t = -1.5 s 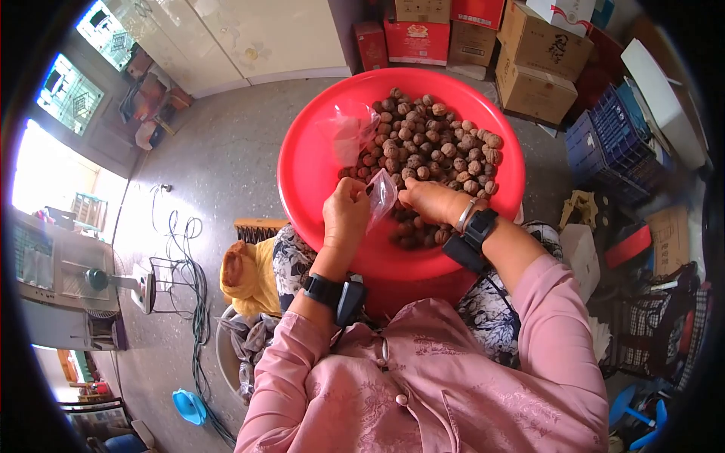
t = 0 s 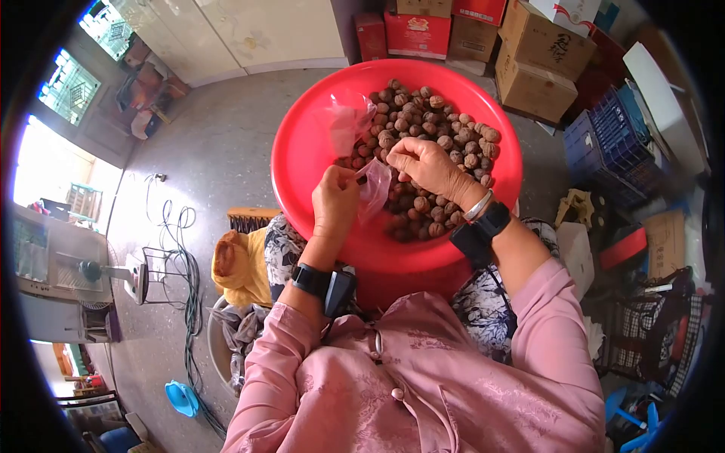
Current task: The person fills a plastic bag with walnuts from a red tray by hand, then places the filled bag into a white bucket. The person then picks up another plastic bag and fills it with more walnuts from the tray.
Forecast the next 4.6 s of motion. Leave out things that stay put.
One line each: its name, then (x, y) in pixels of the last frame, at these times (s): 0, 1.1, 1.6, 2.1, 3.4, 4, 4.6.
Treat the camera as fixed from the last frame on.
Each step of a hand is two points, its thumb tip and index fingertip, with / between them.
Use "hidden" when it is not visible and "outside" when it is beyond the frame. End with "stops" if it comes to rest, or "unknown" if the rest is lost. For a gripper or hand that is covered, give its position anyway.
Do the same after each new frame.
brown walnut: hidden hidden (395, 172) (383, 189) hidden hidden hidden
left hand: (351, 178)/(350, 177) (359, 186)/(355, 187) (359, 183)/(357, 184) (358, 180)/(356, 181) (364, 184)/(362, 188) stops
right hand: (392, 158)/(391, 161) (417, 204)/(416, 197) (398, 175)/(399, 162) (386, 195)/(380, 179) (459, 185)/(450, 180) (411, 178)/(409, 172) (390, 180)/(389, 174)

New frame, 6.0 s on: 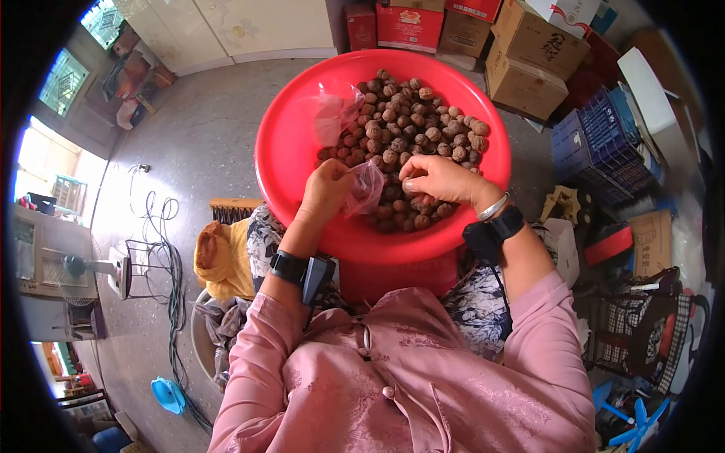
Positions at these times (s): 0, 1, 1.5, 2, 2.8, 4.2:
right hand: (409, 187)/(406, 183) (402, 170)/(402, 167) (442, 211)/(431, 197) (437, 207)/(428, 195) (404, 184)/(406, 186) (388, 158)/(385, 173)

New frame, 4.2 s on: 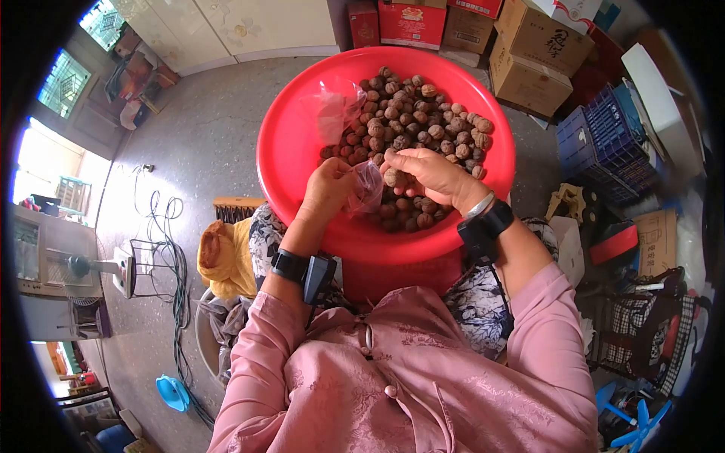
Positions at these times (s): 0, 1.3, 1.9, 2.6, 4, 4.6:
brown walnut: (394, 178) (364, 197) hidden hidden hidden hidden
right hand: (389, 156)/(386, 171) (393, 167)/(391, 162) (434, 200)/(424, 195) (437, 211)/(419, 202) (378, 166)/(379, 156) (381, 170)/(379, 159)

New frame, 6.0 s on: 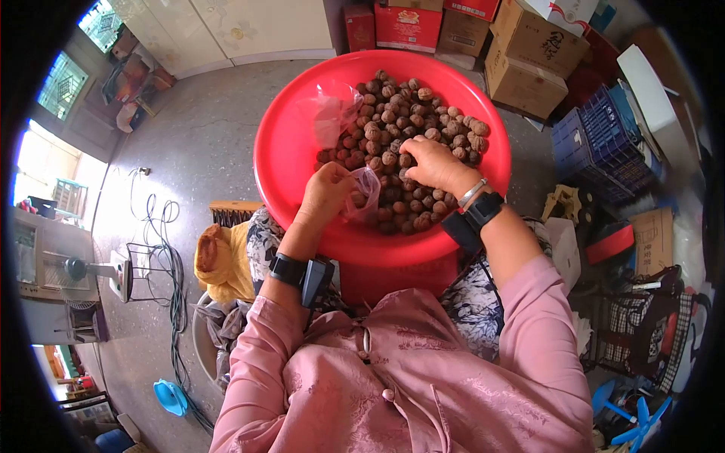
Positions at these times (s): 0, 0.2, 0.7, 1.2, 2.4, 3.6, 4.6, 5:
brown walnut: hidden hidden hidden hidden (385, 177) (376, 173) (360, 197) hidden
right hand: (413, 170)/(406, 153) (409, 179)/(403, 160) (412, 177)/(400, 157) (412, 185)/(403, 161) (381, 164)/(379, 164) (375, 181)/(372, 170) (432, 185)/(423, 181) (422, 206)/(416, 197)

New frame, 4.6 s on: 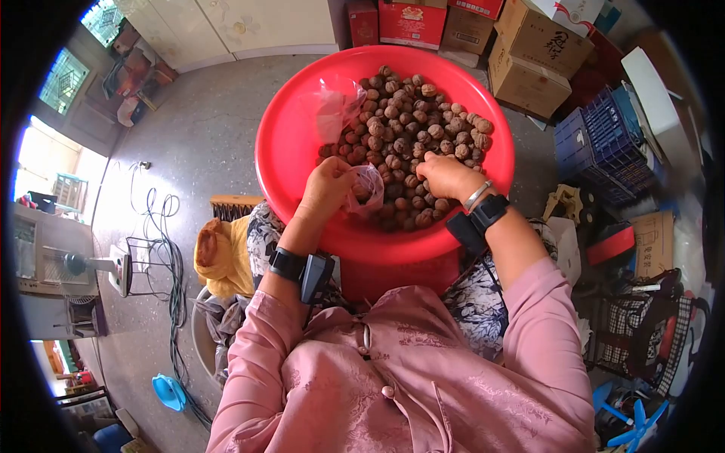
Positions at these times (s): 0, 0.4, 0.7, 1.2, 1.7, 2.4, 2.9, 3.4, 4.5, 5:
brown walnut: hidden hidden hidden hidden (393, 186) (373, 182) hidden hidden hidden hidden
brown walnut: hidden hidden hidden hidden (411, 176) (402, 170) (395, 166) (388, 170) hidden hidden
right hand: (436, 182)/(426, 177) (425, 203)/(419, 194) (425, 229)/(419, 217) (419, 220)/(417, 208) (404, 194)/(396, 183) (381, 182)/(381, 177) (387, 166)/(384, 165) (388, 182)/(386, 168) (437, 194)/(427, 185) (438, 205)/(430, 203)

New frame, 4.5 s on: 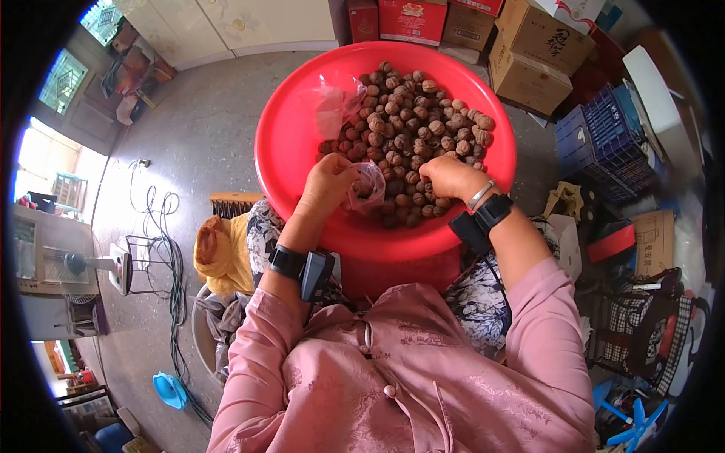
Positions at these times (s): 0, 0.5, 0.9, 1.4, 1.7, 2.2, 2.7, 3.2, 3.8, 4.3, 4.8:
right hand: (438, 191)/(428, 182) (439, 202)/(431, 200) (430, 212)/(428, 208) (407, 197)/(410, 197) (389, 167)/(387, 168) (385, 161)/(382, 159) (379, 172)/(378, 166) (408, 189)/(408, 182) (430, 214)/(424, 209) (433, 223)/(424, 214) (415, 218)/(409, 214)

